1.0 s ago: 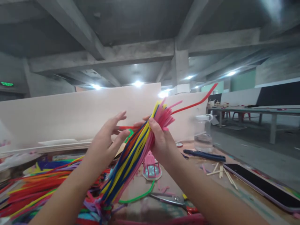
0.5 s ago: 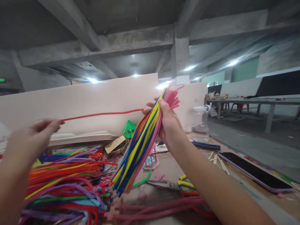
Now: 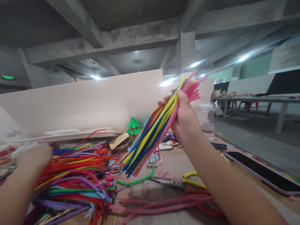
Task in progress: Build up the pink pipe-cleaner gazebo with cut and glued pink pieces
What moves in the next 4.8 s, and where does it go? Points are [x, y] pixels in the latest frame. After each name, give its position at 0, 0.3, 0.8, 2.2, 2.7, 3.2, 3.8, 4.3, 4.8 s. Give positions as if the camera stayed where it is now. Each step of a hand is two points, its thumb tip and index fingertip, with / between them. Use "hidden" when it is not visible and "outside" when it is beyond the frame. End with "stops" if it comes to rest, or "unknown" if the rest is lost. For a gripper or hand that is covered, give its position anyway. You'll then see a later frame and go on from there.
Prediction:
red pipe cleaner: [75, 148] [77, 146] [86, 138] stops
multicolored pipe cleaner bundle: [158, 126] [142, 134] [125, 147] [130, 153] [129, 147] [134, 150] stops
large bunch of pink pipe cleaners: hidden hidden hidden [189, 114] [215, 106] [245, 97] [205, 116] [183, 132] hidden
left hand: [55, 145]/[52, 150] [114, 128]/[112, 118] [139, 139]/[139, 135] [144, 145]/[145, 134] [138, 141]/[136, 133] [147, 145]/[146, 133] [151, 148]/[149, 133] [151, 148]/[150, 136] [145, 144]/[145, 146]
right hand: [179, 87]/[174, 91] [158, 97]/[150, 105] [133, 139]/[135, 125] [191, 107]/[187, 113] unknown

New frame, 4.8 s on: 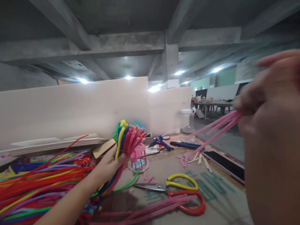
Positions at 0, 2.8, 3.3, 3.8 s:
multicolored pipe cleaner bundle: [118, 159] [114, 165] [112, 163] [111, 160]
large bunch of pink pipe cleaners: hidden [154, 145] [205, 116] [231, 105]
left hand: [129, 152]/[130, 154] [130, 169]/[127, 174] unknown

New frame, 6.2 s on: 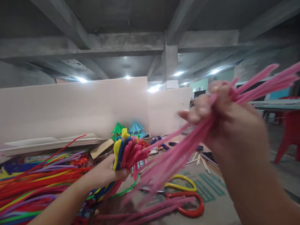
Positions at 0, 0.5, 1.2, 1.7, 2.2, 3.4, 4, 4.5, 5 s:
multicolored pipe cleaner bundle: [120, 166] [122, 168] [122, 171] [120, 169] [118, 166] [125, 170] [124, 171] stops
large bunch of pink pipe cleaners: [213, 116] [179, 135] [155, 146] [183, 122] [244, 98] [170, 135] [154, 154] [244, 107] [157, 165]
left hand: [132, 171]/[138, 147] [133, 177]/[136, 162] [134, 179]/[137, 165] unknown
right hand: [212, 85]/[209, 98] [162, 132]/[159, 133] [144, 147]/[144, 156] [167, 115]/[168, 126] [215, 87]/[211, 79] [151, 138]/[148, 144] [147, 155]/[140, 159] [268, 64]/[272, 81] [141, 160]/[140, 169]

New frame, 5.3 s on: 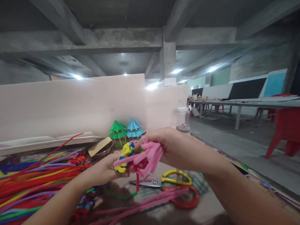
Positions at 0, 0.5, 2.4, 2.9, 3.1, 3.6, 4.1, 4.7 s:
multicolored pipe cleaner bundle: [120, 167] [121, 166] [123, 169] [123, 167] [124, 166] [128, 164] [39, 139] [38, 161]
large bunch of pink pipe cleaners: [148, 156] [146, 151] [176, 154] [148, 165] [146, 168] [195, 113] [217, 106] [182, 118]
right hand: [150, 150]/[140, 158] [145, 148]/[138, 153] [158, 148]/[161, 156] [139, 159]/[136, 166] [136, 159]/[144, 171] [170, 110]/[173, 110] [235, 82]/[229, 80] [190, 94]/[186, 97]

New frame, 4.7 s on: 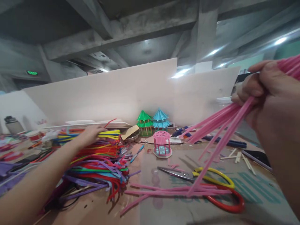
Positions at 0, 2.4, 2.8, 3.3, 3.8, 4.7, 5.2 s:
multicolored pipe cleaner bundle: [89, 134] [105, 135] stops
large bunch of pink pipe cleaners: [248, 100] [114, 141] [110, 146] [123, 145] stops
small bunch of pink pipe cleaners: [171, 193] [172, 188] [172, 188] [169, 181] [142, 147] [125, 145] [125, 145]
single pink pipe cleaner: hidden hidden hidden hidden hidden [152, 130] [209, 148]
left hand: [104, 135]/[107, 130] [124, 141]/[133, 140] [122, 150]/[125, 143] unknown
right hand: [258, 69]/[253, 73] [179, 187]/[181, 191] [179, 185]/[179, 190] [175, 179]/[176, 181] [177, 157]/[175, 162] [188, 140]/[180, 134] [186, 149]/[177, 136]

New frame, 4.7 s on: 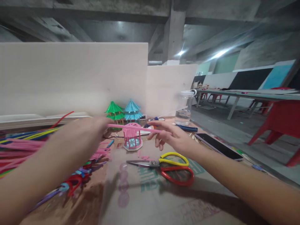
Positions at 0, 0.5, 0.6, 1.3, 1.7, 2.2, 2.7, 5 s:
single pink pipe cleaner: [115, 126] [172, 140] [174, 141] [201, 131] [155, 125] [165, 123] [168, 117] [171, 122]
right hand: [153, 134]/[147, 128] [151, 143]/[144, 131] [147, 150]/[139, 145] [145, 156]/[145, 160] [150, 150]/[152, 154] [146, 153]/[147, 158] [144, 151]/[147, 156] unknown

